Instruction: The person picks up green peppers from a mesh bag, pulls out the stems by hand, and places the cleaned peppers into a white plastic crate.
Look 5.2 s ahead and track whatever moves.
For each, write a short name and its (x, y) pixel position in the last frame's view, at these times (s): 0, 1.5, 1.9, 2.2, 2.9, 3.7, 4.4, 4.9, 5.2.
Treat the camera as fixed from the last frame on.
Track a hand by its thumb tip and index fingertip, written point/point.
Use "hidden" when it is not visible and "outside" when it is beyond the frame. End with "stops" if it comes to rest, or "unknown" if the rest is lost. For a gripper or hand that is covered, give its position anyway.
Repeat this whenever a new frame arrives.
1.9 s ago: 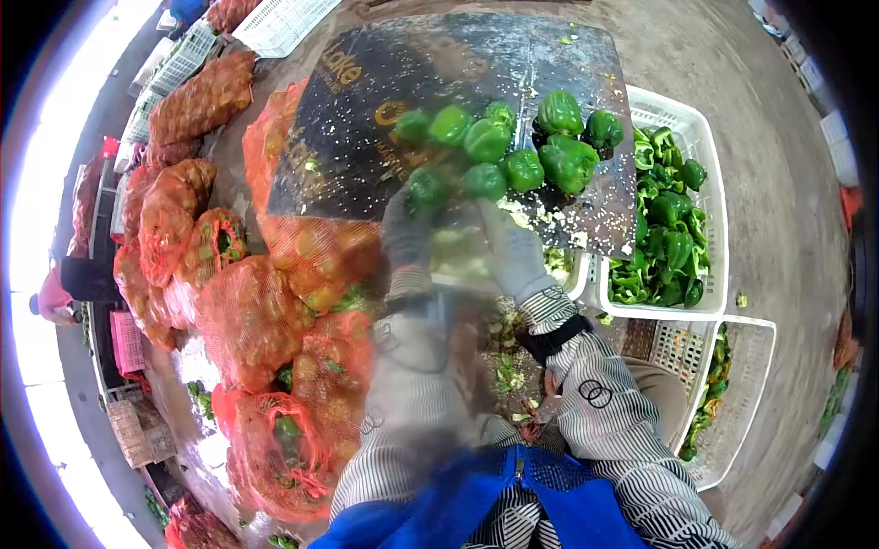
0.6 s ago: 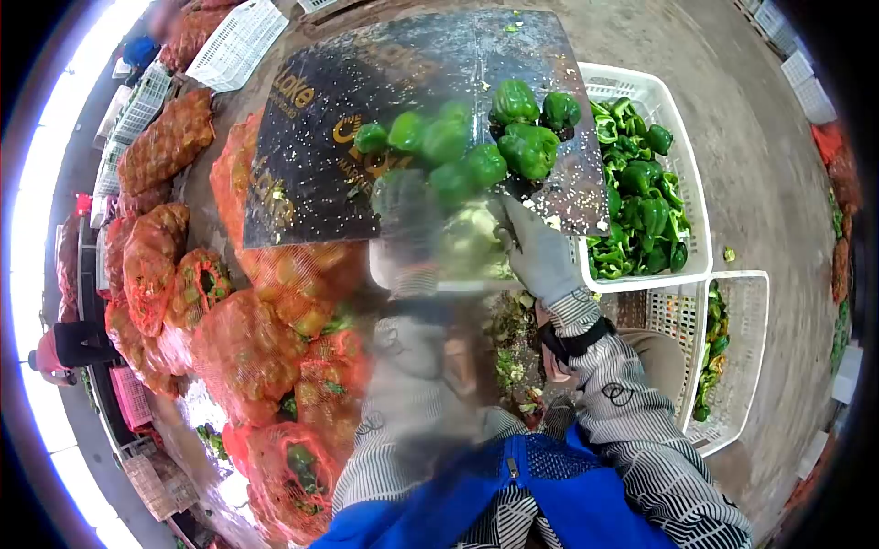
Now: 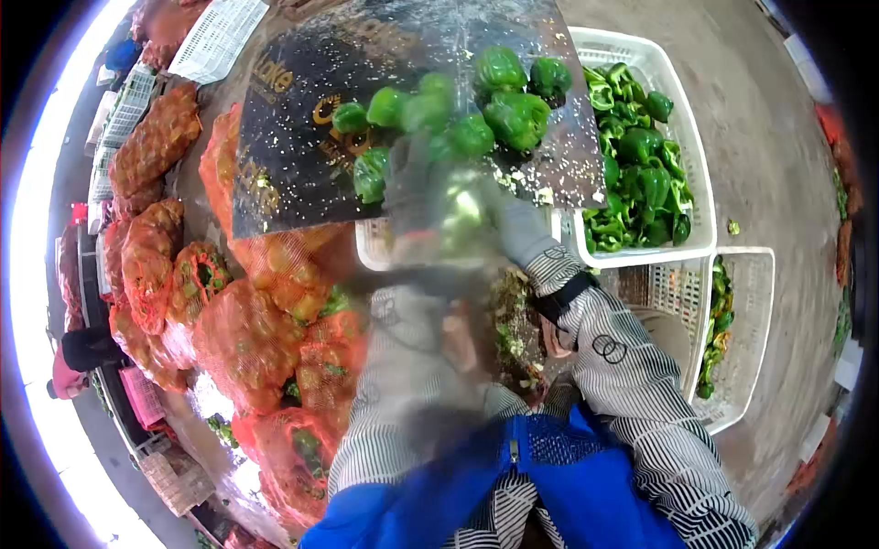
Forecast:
knife with a brown handle: hidden (578, 132) (558, 127) (551, 115) (567, 137) (584, 163) (582, 134) (581, 116) (579, 107)
large green pepper: (518, 119) (519, 120) (515, 124) (511, 123) (514, 144) stops
large round green pepper: (500, 71) (500, 71) (500, 71) (500, 71) (500, 71) (500, 71) (513, 56) (527, 56) (516, 43)
left hand: (460, 162)/(440, 138) (521, 133)/(498, 108) (527, 136)/(507, 115) (518, 136)/(497, 120) (526, 161)/(524, 108) (519, 134)/(512, 87) (516, 59)/(497, 44) (520, 53)/(506, 35) (562, 60)/(551, 52)
right hand: (491, 216)/(482, 181) (592, 167)/(594, 145) (575, 141)/(568, 117) (562, 128)/(558, 110) (543, 205)/(543, 166) (593, 199)/(596, 181) (524, 96)/(537, 92) (585, 126)/(591, 112) (574, 111)/(589, 106)

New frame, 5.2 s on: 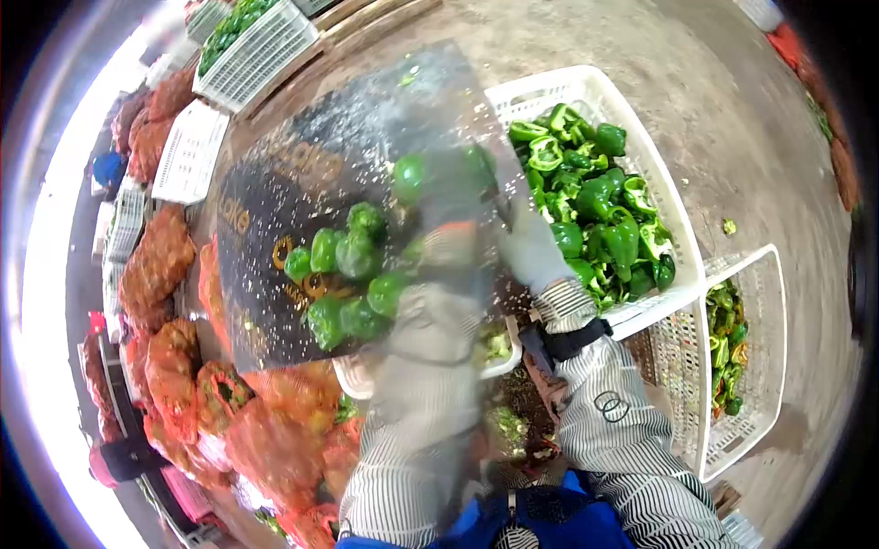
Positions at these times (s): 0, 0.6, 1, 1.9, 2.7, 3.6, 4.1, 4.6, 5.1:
knife with a brown handle: (500, 209) (484, 202) (493, 190) (506, 295) hidden (372, 297) (375, 255) (370, 242) (365, 229)
large round green pepper: (411, 177) (411, 177) (411, 177) (389, 186) stops
dark green pepper: (475, 167) (471, 167) (478, 168) (463, 200) stops
left hand: (472, 154)/(461, 145) (464, 167)/(447, 155) (478, 176)/(459, 148) (448, 190)/(438, 175) (342, 256)/(332, 248) (327, 237)/(321, 228) (346, 233)/(333, 216) (356, 219)/(345, 207) (330, 215)/(323, 203)
right hand: (492, 220)/(512, 200) (487, 212)/(507, 199) (494, 210)/(509, 195) (504, 312)/(510, 282) (378, 312)/(393, 297) (386, 308)/(404, 290) (386, 270)/(405, 258) (367, 243)/(384, 230) (381, 260)/(400, 248)

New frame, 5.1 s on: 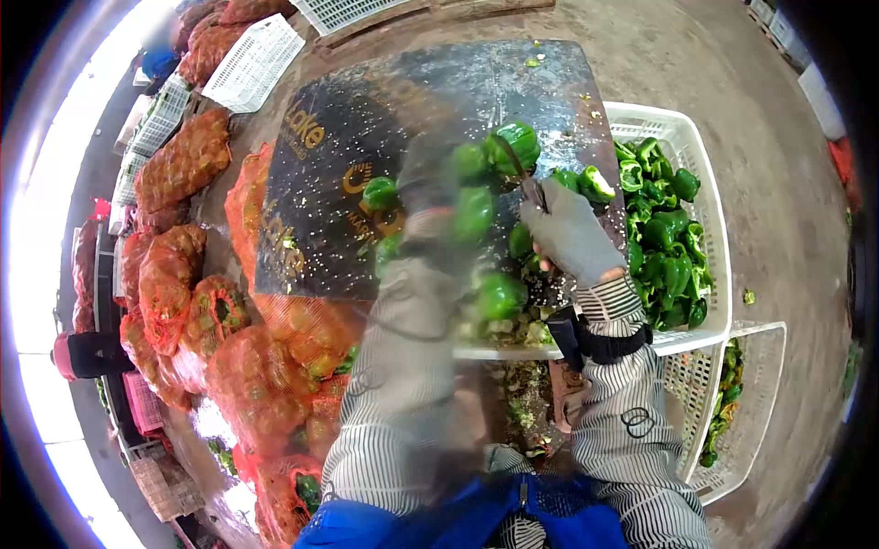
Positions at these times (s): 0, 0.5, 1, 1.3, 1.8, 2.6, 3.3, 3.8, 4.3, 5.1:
knife with a brown handle: (523, 176) (496, 189) (468, 204) (450, 214) (517, 213) (596, 214) (587, 199) (581, 190) stops
dark green pepper: (581, 184) (581, 184) (581, 184) (581, 184) (581, 184) (581, 184) (542, 253) (502, 317) (465, 402) (474, 401)
green pepper: (500, 295) (500, 295) (500, 295) (500, 295) hidden hidden (468, 253) (466, 258) stops
left hand: (447, 154)/(442, 140) (416, 178)/(404, 163) (428, 180)/(413, 167) (371, 178)/(356, 166) (373, 200)/(360, 194) (532, 296)/(527, 268) (540, 286)/(536, 261) (494, 323)/(483, 272) (412, 382)/(474, 359) (440, 413)/(486, 345)
right hand: (520, 211)/(529, 208) (449, 219)/(457, 212) (443, 246)/(457, 237) (447, 233)/(460, 229) (402, 240)/(404, 225) (604, 224)/(615, 213) (570, 206)/(558, 188) (519, 362)/(515, 311) (491, 442)/(470, 401) (486, 434)/(485, 402)

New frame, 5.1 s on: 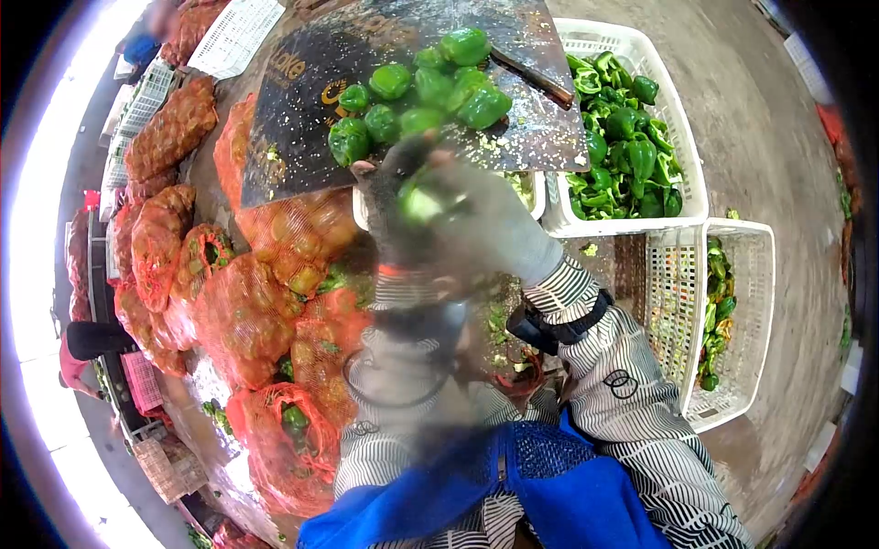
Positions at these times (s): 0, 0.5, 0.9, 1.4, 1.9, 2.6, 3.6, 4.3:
dark green pepper: (423, 200) (441, 201) (443, 204) (430, 194) (499, 174) hidden hidden hidden
green pepper: (420, 122) (420, 122) (420, 122) (420, 122) (420, 122) (433, 115) (565, 116) (551, 174)
left hand: (377, 161)/(426, 135) (373, 155)/(431, 133) (408, 165)/(420, 156) (412, 159)/(425, 135) (508, 151)/(488, 114) (457, 121)/(402, 103) (457, 116)/(434, 105) (574, 192)/(571, 149)
right hand: (432, 216)/(429, 183) (443, 211)/(439, 161) (471, 156)/(482, 129) (444, 207)/(437, 192) (528, 161)/(505, 146) (597, 142)/(606, 123) (588, 98)/(566, 103) (558, 131)/(535, 145)

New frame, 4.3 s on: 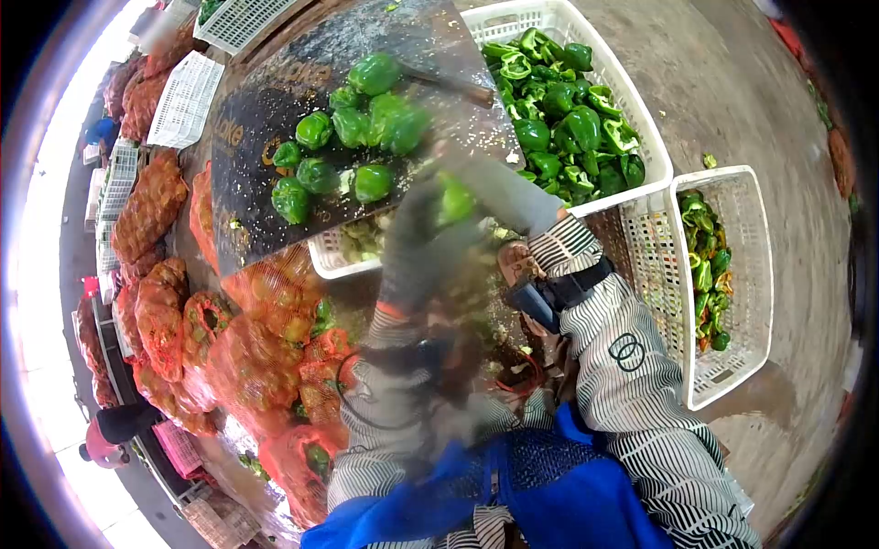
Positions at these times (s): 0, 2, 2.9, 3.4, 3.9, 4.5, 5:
green pepper: (455, 199) (480, 179) (571, 176) stops
green pepper half: (372, 183) (372, 183) (401, 169) (372, 186) (393, 193) (377, 189) (389, 215)
left hand: (461, 224)/(458, 172) (378, 231)/(353, 218) (449, 209)/(419, 164) (388, 205)/(364, 170) (420, 218)/(391, 184) (342, 197)/(366, 173) (351, 201)/(380, 191)
right hand: (448, 152)/(438, 170) (460, 140)/(454, 140) (417, 192)/(401, 162) (393, 161)/(371, 159) (390, 177)/(393, 166) (362, 210)/(359, 159) (373, 237)/(356, 190)

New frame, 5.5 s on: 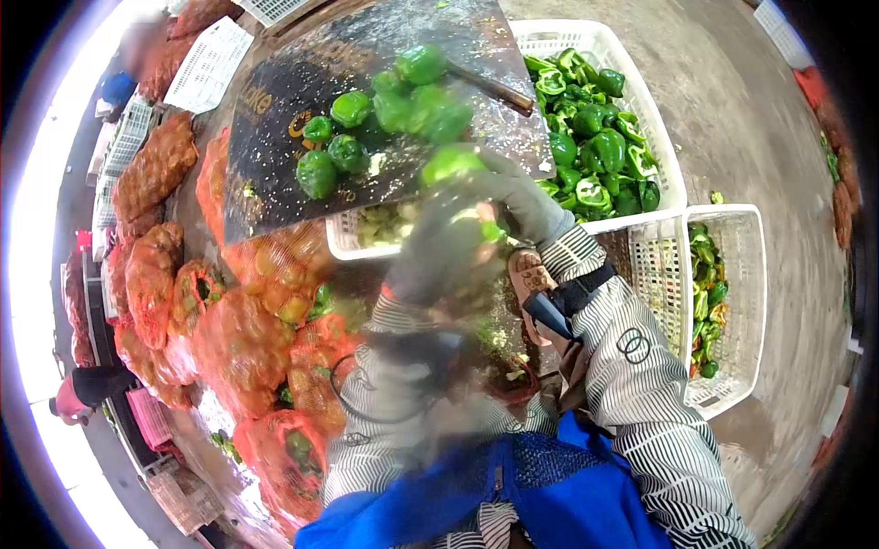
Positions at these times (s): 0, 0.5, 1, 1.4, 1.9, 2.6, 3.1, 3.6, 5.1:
green pepper half: (452, 169) (448, 169) (487, 161) hidden hidden hidden hidden hidden hidden
dark green pepper: (347, 154) (347, 154) (347, 154) (354, 147) (408, 151) (371, 171) (388, 201) (377, 196) hidden
green pepper half: hidden hidden hidden hidden hidden (479, 139) (498, 130) stops
left hand: (484, 233)/(489, 207) (409, 181)/(414, 174) (435, 190)/(425, 161) (367, 153)/(341, 124) (437, 176)/(393, 114) (332, 150)/(365, 122) (383, 163)/(392, 145) (360, 157)/(370, 142) (496, 304)/(489, 297)
right hand: (465, 198)/(445, 170) (461, 204)/(439, 162) (485, 162)/(491, 146) (519, 126)/(530, 92) (422, 142)/(414, 124) (480, 139)/(493, 104) (403, 213)/(395, 192) (403, 182)/(401, 167) (570, 198)/(559, 176)

